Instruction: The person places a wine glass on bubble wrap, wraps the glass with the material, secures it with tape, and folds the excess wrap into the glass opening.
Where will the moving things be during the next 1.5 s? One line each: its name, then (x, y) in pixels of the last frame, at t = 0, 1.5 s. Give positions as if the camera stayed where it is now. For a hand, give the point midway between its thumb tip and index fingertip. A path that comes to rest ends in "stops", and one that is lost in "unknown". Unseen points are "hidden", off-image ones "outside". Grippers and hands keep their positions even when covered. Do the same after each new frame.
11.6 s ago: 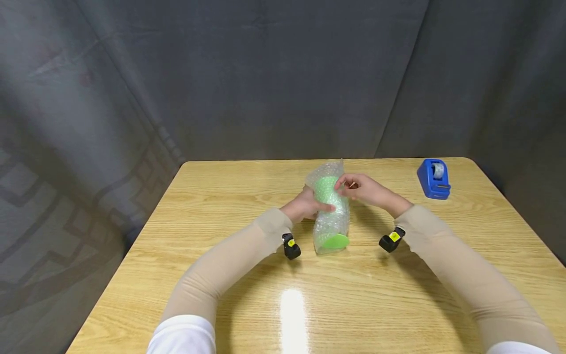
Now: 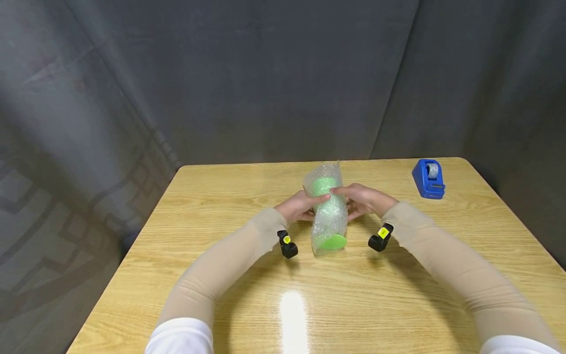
green wine glass in bubble wrap: (329, 209) (332, 180)
left hand: (330, 195) (325, 180)
right hand: (337, 196) (347, 169)

